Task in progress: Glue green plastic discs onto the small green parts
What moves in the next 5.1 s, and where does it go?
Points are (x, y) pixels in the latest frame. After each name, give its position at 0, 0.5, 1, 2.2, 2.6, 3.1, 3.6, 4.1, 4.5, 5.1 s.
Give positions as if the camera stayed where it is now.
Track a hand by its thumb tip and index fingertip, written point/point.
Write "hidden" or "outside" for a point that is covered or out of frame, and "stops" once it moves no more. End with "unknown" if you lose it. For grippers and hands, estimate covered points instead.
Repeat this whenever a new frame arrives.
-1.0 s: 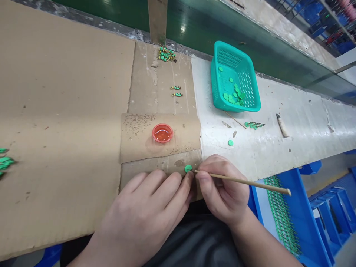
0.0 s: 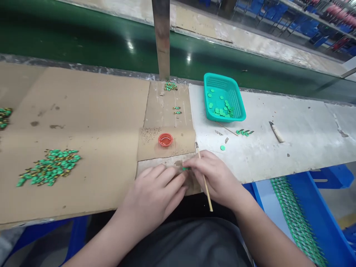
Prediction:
wooden glue applicator with needle tip: (204, 178) (206, 182) (222, 189) (228, 204) (235, 214) (244, 205) (235, 171) (242, 157) (245, 157) (257, 162)
small green and gold figurine part: hidden hidden hidden outside (193, 219) (209, 209) (185, 169) (192, 170) stops
left hand: (182, 183)/(186, 176) (180, 191)/(184, 184) outside outside/(9, 108) (191, 218)/(219, 196) (202, 208)/(215, 208) (181, 169)/(184, 169) (189, 169)/(193, 170) (190, 168)/(196, 170) (190, 170)/(198, 172)
right hand: (194, 168)/(182, 170) (200, 177)/(195, 179) (206, 187)/(203, 183) (209, 190)/(204, 192) (199, 223)/(204, 205) (217, 216)/(217, 199) (227, 174)/(220, 154) (237, 158)/(232, 160) (235, 166)/(231, 162) (232, 176)/(229, 174)

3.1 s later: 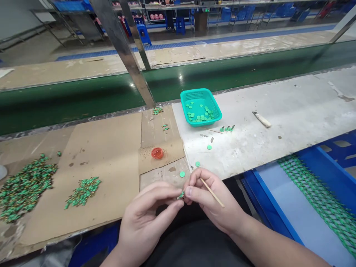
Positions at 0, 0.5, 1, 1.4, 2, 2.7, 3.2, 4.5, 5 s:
wooden glue applicator with needle tip: (209, 188) (211, 164) (214, 151) (215, 151) (229, 153) (202, 153) (202, 154) (189, 149) (205, 150)
small green and gold figurine part: (181, 196) (173, 173) (182, 173) (183, 172) (184, 173) stops
left hand: (180, 197)/(185, 194) (169, 173)/(173, 173) (179, 172)/(183, 172) (180, 172)/(185, 172) (181, 173)/(187, 173) stops
right hand: (180, 197)/(192, 189) (207, 169)/(195, 154) (211, 154)/(207, 156) (211, 160)/(206, 158) (215, 170)/(211, 169) (192, 171)/(192, 177) (189, 171)/(190, 175) (186, 168)/(191, 176) (189, 168)/(192, 175)

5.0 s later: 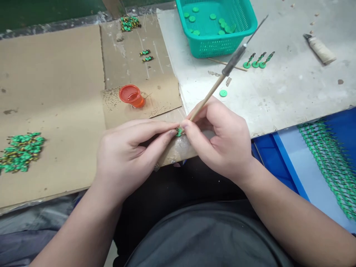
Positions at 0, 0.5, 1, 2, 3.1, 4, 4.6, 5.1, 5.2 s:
wooden glue applicator with needle tip: (222, 77) (208, 79) (225, 88) (255, 87) (232, 103) (224, 113) (341, 129) outside outside
green plastic disc: (180, 133) (180, 133) (180, 133) (178, 132) (163, 137) (177, 130) (222, 85) (242, 65) (242, 65)
small green and gold figurine part: (179, 131) (179, 132) (180, 132) (175, 130) (154, 133) (169, 119) (222, 77) (246, 58) (246, 58)
left hand: (171, 132)/(181, 128) (173, 132)/(185, 129) (173, 132)/(184, 129) (171, 128)/(175, 126) (138, 126)/(142, 123) unknown
right hand: (185, 119)/(190, 131) (179, 124)/(186, 136) (180, 125)/(187, 137) (206, 115)/(209, 122) (199, 122)/(204, 128) (201, 124)/(201, 135) (318, 129)/(313, 137) outside/(324, 124) outside/(314, 119)

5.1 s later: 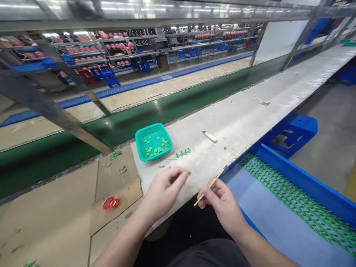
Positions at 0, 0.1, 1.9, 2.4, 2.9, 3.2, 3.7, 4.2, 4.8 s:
wooden glue applicator with needle tip: (210, 186) (201, 187) outside outside (171, 255) (166, 246) (135, 252) (145, 254) (149, 248)
knife with white wrapped handle: (210, 136) (210, 136) hidden (176, 197) (185, 209) (184, 207) (204, 203) (209, 192) (217, 206)
left hand: (186, 171)/(189, 177) (183, 195)/(183, 212) outside outside (167, 226)/(177, 236) (166, 230)/(178, 237) (142, 239)/(153, 237) (151, 243)/(159, 239) (156, 236)/(161, 236)
right hand: (202, 186)/(201, 194) (192, 187)/(193, 195) unknown

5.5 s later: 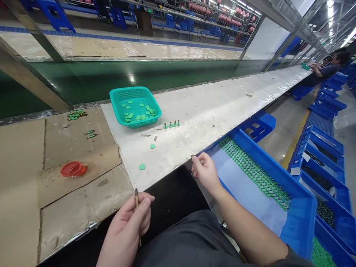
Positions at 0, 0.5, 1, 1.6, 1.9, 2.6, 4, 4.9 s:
wooden glue applicator with needle tip: (137, 209) (136, 212) (136, 212) (145, 214) (140, 217) (104, 236) (155, 195) (154, 195)
knife with white wrapped handle: (196, 165) (205, 172) (205, 177) (169, 206) (161, 211) (121, 232) (161, 197) (160, 197)
thin wooden stick: (159, 129) (159, 129) (159, 129) (159, 129) (159, 129) hidden (174, 188) (172, 188)
left hand: (150, 195)/(151, 201) (147, 198)/(148, 203) (149, 199)/(149, 202) (163, 209)/(169, 207) (161, 215)/(164, 211) (117, 230)/(134, 231) (163, 185)/(169, 205) (163, 185)/(169, 204)
right hand: (190, 155)/(197, 164) (196, 163)/(201, 172) (194, 168)/(198, 178) (168, 185)/(165, 197) (157, 189)/(150, 204) (143, 144)/(147, 135) (164, 184)/(161, 187) (164, 184)/(157, 185)

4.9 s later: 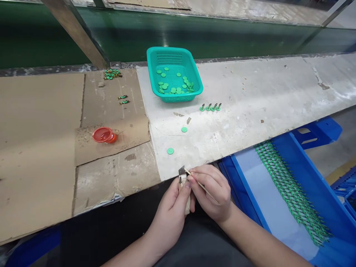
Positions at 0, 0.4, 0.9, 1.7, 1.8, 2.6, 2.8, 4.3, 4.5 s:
wooden glue applicator with needle tip: (180, 185) (183, 190) (179, 197) (176, 198) (174, 199) (171, 208) (172, 206) (170, 209) (170, 210)
knife with white wrapped handle: (185, 190) (188, 196) (185, 202) (184, 204) (183, 207) (207, 174) (193, 171) (183, 175) (188, 171)
thin wooden stick: (200, 185) (196, 171) (221, 177) (235, 95) stops
left hand: (193, 180)/(192, 199) (194, 184)/(191, 203) (193, 190)/(193, 204) (191, 197)/(193, 200) (188, 199)/(195, 199) (177, 185)/(181, 197) (178, 182)/(182, 194) stops
right hand: (193, 177)/(187, 179) (193, 167)/(187, 170) (208, 172)/(206, 176) (251, 98)/(243, 83) (240, 117)/(229, 109) (208, 172)/(198, 175) (192, 170)/(188, 173) (182, 171)/(185, 182) (185, 168)/(187, 180)

